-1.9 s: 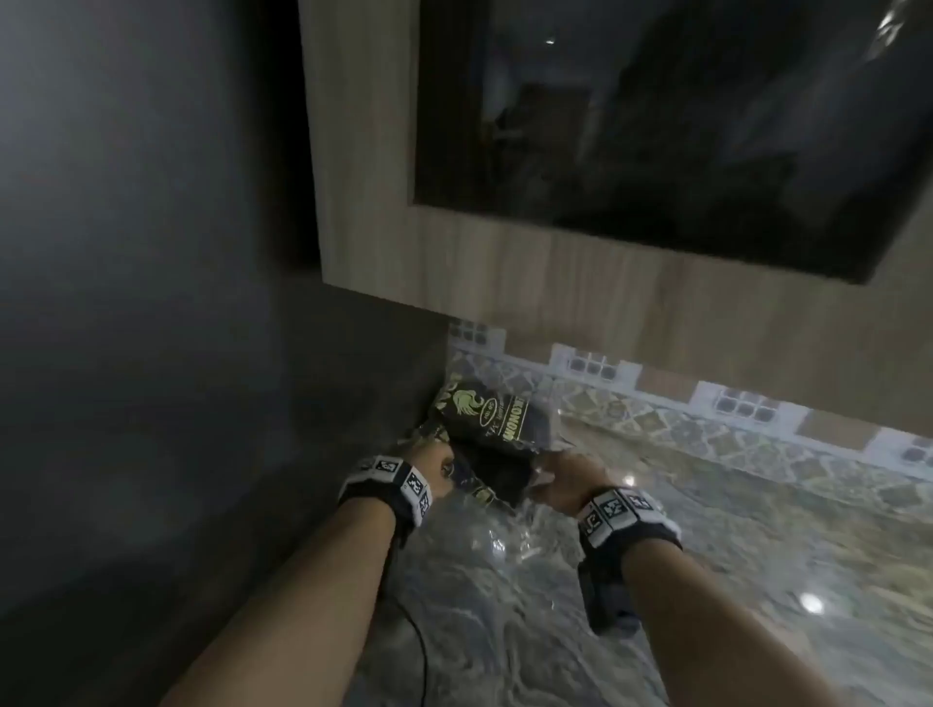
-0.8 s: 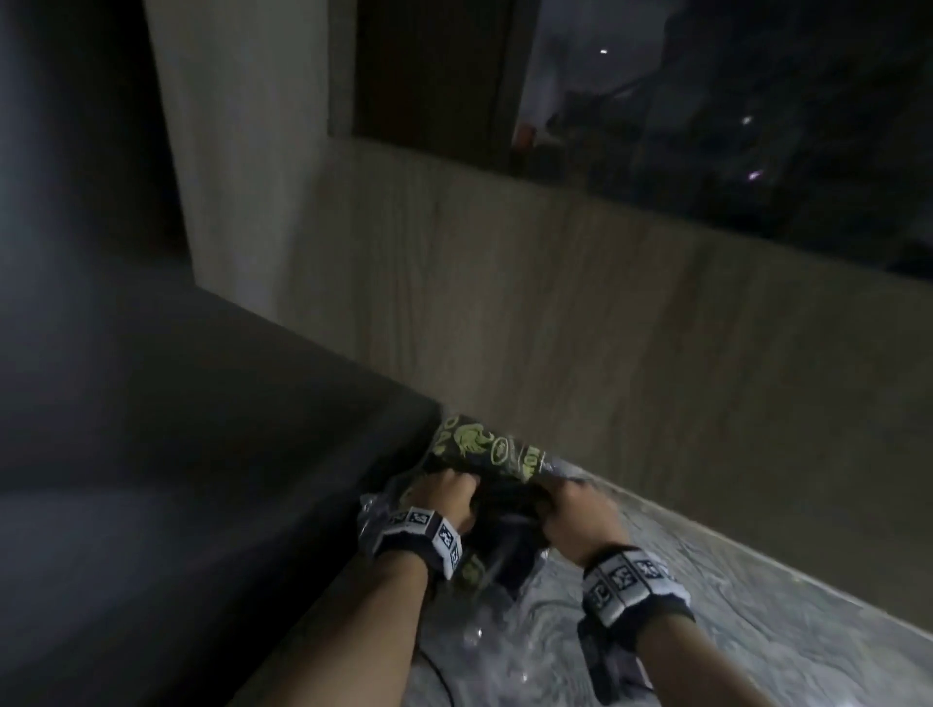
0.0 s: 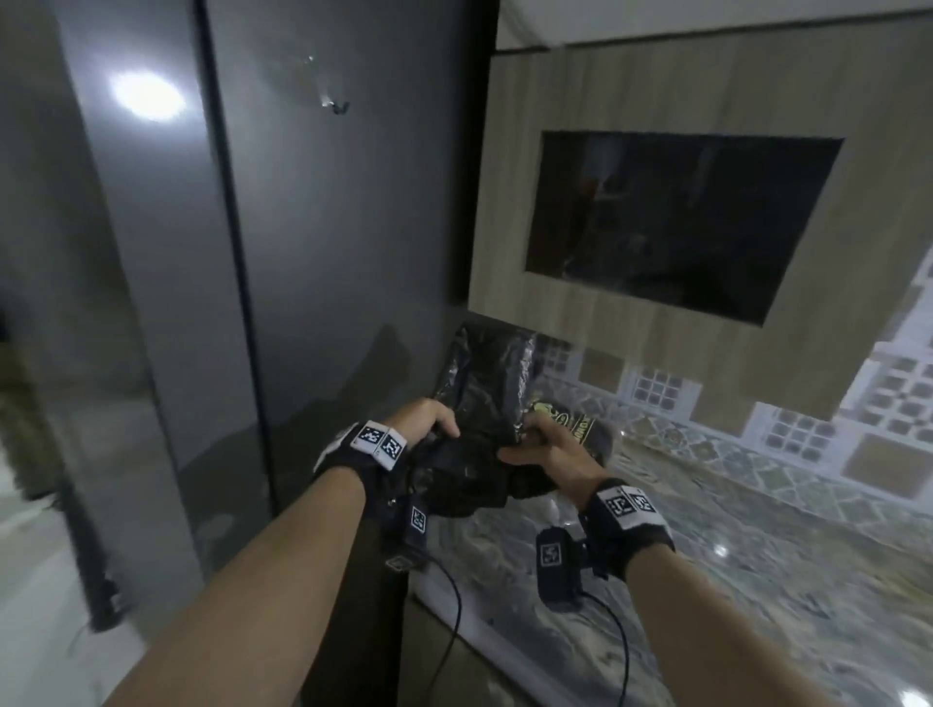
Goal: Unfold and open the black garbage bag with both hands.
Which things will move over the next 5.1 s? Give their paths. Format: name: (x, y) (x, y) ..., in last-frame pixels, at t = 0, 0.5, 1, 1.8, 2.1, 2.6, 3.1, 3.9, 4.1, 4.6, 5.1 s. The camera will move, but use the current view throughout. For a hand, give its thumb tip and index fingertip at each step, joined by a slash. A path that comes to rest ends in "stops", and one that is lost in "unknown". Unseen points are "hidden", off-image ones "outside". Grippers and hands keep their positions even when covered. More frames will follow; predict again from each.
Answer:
black garbage bag: (480, 423) (503, 430) (435, 472) (405, 555) (431, 583) (438, 579) (418, 601) (393, 597) (388, 591) (393, 662) outside
left hand: (458, 438)/(451, 440) (498, 421)/(464, 426) (363, 476)/(358, 467) (398, 494)/(396, 497) (389, 525)/(387, 499) (431, 514)/(428, 498) (365, 518)/(371, 509) (346, 531)/(341, 469) (339, 552)/(333, 501) (350, 668)/(338, 639) outside
right hand: (500, 456)/(507, 437) (481, 453)/(487, 427) (501, 473)/(495, 471) (419, 504)/(436, 511) (448, 507)/(466, 511) (438, 541)/(436, 472) (514, 485)/(460, 470) (404, 567)/(437, 490) (446, 556)/(446, 545) (437, 633)/(440, 635) outside

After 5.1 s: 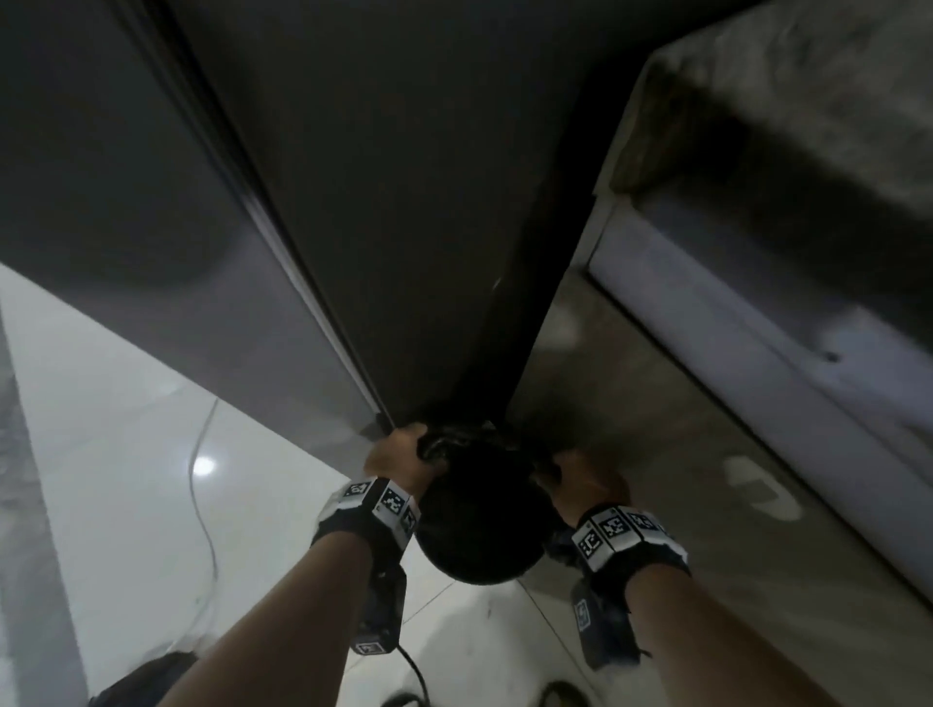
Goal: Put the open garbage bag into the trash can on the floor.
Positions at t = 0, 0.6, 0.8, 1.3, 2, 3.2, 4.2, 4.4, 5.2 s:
black garbage bag: (485, 474) (477, 545) (477, 542) (475, 538) (472, 567) (462, 565) (467, 556) (465, 558) (467, 567)
left hand: (447, 463)/(436, 444) (416, 510)/(411, 510) (453, 518)/(438, 507) (420, 489)/(423, 491) (411, 536)/(407, 534) (392, 688)/(412, 674) (409, 495)/(403, 515) (447, 497)/(444, 466) (399, 576)/(392, 548)
right hand: (536, 471)/(548, 480) (528, 540)/(540, 542) (515, 530)/(527, 530) (524, 479)/(536, 492) (533, 563)/(536, 553) (545, 650)/(541, 655) (522, 501)/(530, 508) (480, 494)/(483, 464) (535, 551)/(542, 543)

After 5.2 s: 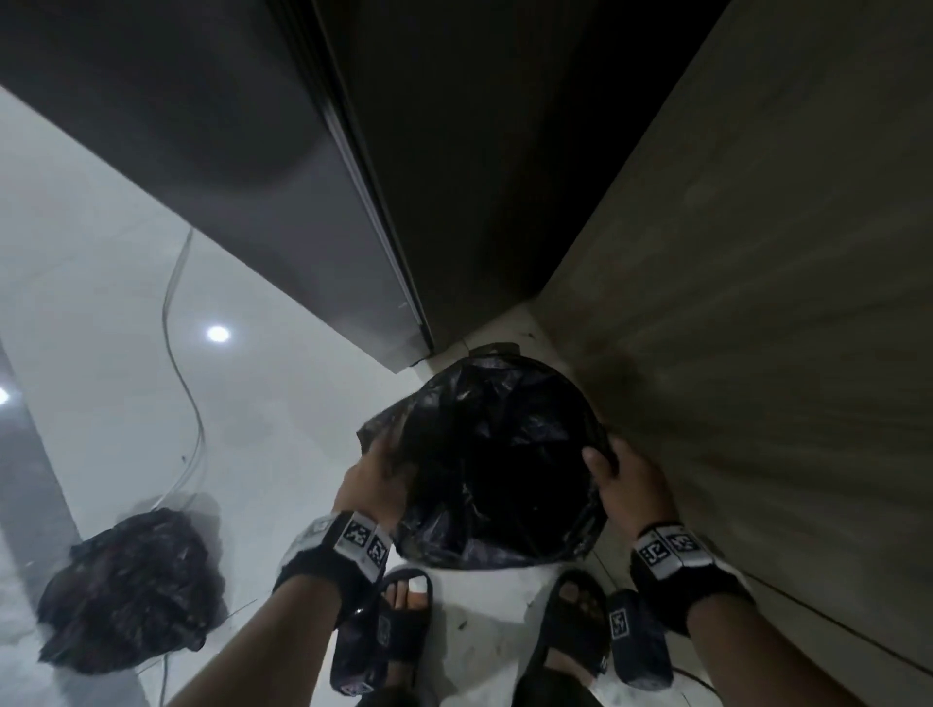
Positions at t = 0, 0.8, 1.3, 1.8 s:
left hand: (407, 462)/(399, 428) (502, 545)/(481, 459) (450, 484)/(415, 398) (436, 541)/(417, 401)
right hand: (588, 447)/(594, 438) (491, 457)/(479, 412) (565, 451)/(597, 388) (571, 532)/(607, 415)

